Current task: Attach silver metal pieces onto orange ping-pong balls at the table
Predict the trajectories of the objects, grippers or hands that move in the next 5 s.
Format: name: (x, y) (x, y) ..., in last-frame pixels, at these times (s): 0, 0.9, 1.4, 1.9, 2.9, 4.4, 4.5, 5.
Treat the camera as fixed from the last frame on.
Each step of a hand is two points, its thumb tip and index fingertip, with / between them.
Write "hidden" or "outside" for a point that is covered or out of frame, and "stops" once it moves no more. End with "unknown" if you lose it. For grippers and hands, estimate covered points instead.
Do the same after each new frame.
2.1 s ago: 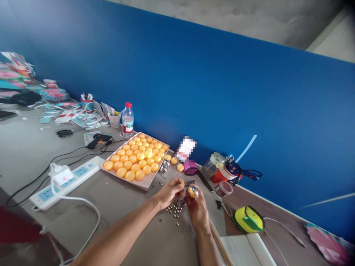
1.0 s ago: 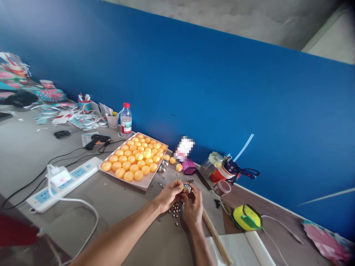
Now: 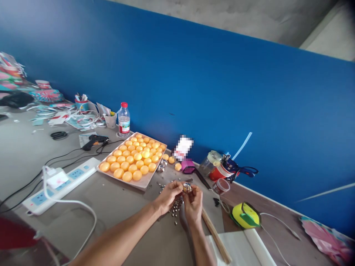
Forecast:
orange ping-pong ball with silver studs: (187, 188) (186, 189) (185, 188) (180, 182) (179, 181) (182, 185) stops
left hand: (185, 187)/(182, 191) (185, 186)/(181, 190) (182, 182)/(182, 183) (183, 184)/(181, 177) (179, 180)/(179, 175) (183, 186)/(184, 180) stops
right hand: (185, 192)/(190, 186) (184, 193)/(189, 187) (183, 192)/(189, 187) (188, 193)/(191, 185) (188, 192)/(189, 190) (186, 191)/(183, 190) stops

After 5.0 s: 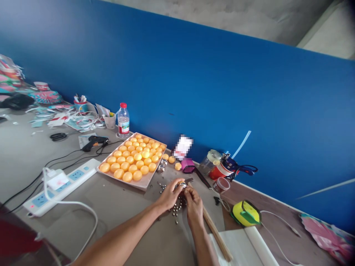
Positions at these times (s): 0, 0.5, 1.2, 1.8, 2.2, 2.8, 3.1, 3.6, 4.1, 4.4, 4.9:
orange ping-pong ball with silver studs: (183, 185) (183, 185) (183, 185) (182, 185) (183, 186) (174, 175) (174, 176) (177, 177) (179, 178) (182, 180) (184, 183)
left hand: (184, 187)/(185, 180) (184, 186)/(185, 180) (183, 184)/(185, 180) (182, 185)/(184, 180) (183, 187)/(186, 181) (174, 173)/(173, 169) (175, 174)/(173, 171) (177, 176)/(174, 174) (179, 178)/(177, 173) (183, 182)/(180, 177) (186, 187)/(183, 180)
right hand: (186, 190)/(183, 190) (187, 190)/(186, 188) (187, 190)/(185, 190) (185, 190)/(182, 189) (185, 190)/(184, 190) (186, 195)/(185, 194) (184, 198)/(180, 198) (189, 195)/(187, 197) (188, 189)/(185, 190) stops

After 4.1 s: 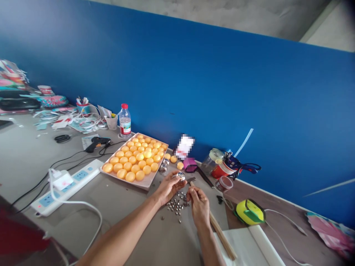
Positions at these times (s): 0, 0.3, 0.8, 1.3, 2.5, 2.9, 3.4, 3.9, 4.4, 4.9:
orange ping-pong ball with silver studs: (181, 177) (184, 180) (186, 183) (187, 185) (180, 178) (179, 179) (181, 181) (184, 185) stops
left hand: (181, 177)/(179, 173) (185, 182)/(182, 177) (188, 187)/(185, 179) (188, 188)/(186, 180) (183, 178)/(180, 173) (182, 179)/(180, 174) (186, 184)/(183, 177) (188, 192)/(188, 182) stops
right hand: (191, 189)/(188, 190) (189, 189)/(188, 190) (189, 189)/(188, 190) (190, 189)/(190, 192) (186, 197)/(183, 198) (189, 193)/(185, 194) (191, 190)/(190, 187) (189, 190)/(188, 192) stops

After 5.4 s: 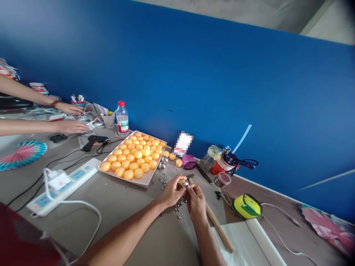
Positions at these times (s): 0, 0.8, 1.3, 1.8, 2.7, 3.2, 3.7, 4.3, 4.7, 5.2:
orange ping-pong ball with silver studs: (184, 183) (175, 173) (174, 174) (177, 175) (183, 179) (183, 180) (185, 181) (184, 181) (174, 172) (176, 174)
left hand: (185, 189)/(187, 179) (174, 169)/(176, 165) (176, 171)/(177, 168) (175, 170)/(177, 167) (180, 175)/(183, 174) (180, 176)/(184, 175) (184, 178)/(185, 175) (184, 178)/(184, 176) (171, 166)/(176, 171) (172, 168)/(178, 174)
right hand: (188, 185)/(189, 188) (182, 194)/(180, 191) (182, 195)/(177, 193) (187, 189)/(184, 189) (184, 186)/(183, 186) (184, 187)/(183, 185) (187, 186)/(187, 187) (185, 186)/(185, 188) (186, 190)/(185, 186) (185, 193)/(182, 194)

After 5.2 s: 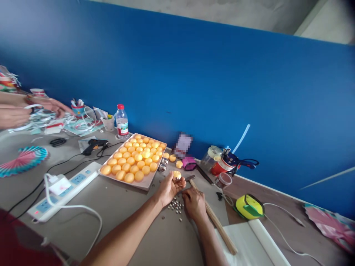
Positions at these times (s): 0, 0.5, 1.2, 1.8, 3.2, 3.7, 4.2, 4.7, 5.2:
orange ping-pong ball with silver studs: (177, 176) (175, 174) (177, 176) (184, 180) (185, 182) (184, 182) (172, 172) (168, 168) (168, 168)
left hand: (172, 169)/(179, 176) (171, 168)/(177, 175) (173, 169)/(179, 176) (181, 176)/(187, 179) (185, 180)/(187, 178) (185, 181)/(186, 179) (177, 172)/(174, 171) (172, 165)/(171, 171) (171, 164)/(171, 170)
right hand: (186, 194)/(183, 196) (189, 194)/(186, 189) (190, 188)/(190, 190) (185, 188)/(185, 189) (188, 188)/(190, 191) (186, 185)/(189, 188) (194, 187)/(195, 185) (189, 158)/(186, 150) (184, 149)/(196, 145)

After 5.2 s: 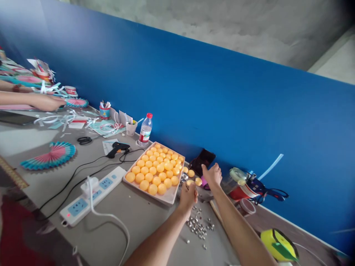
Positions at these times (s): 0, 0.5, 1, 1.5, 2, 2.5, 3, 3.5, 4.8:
orange ping-pong ball with silver studs: (190, 184) (189, 183) (189, 183) (190, 183) (190, 183) (193, 185) (193, 184) (192, 184) (203, 191)
left hand: (195, 180)/(193, 186) (194, 179)/(193, 184) (194, 181)/(193, 184) (195, 180)/(192, 184) (194, 180)/(192, 185) (195, 182)/(196, 190) (194, 180)/(194, 188) (193, 180)/(194, 186) (204, 191)/(205, 185)
right hand: (204, 165)/(216, 163) (196, 158)/(216, 161) (195, 158)/(215, 161) (202, 172)/(200, 169) (214, 166)/(223, 157) (212, 208)/(210, 200) (204, 178)/(204, 171) (208, 202)/(205, 194) (215, 203)/(209, 201)

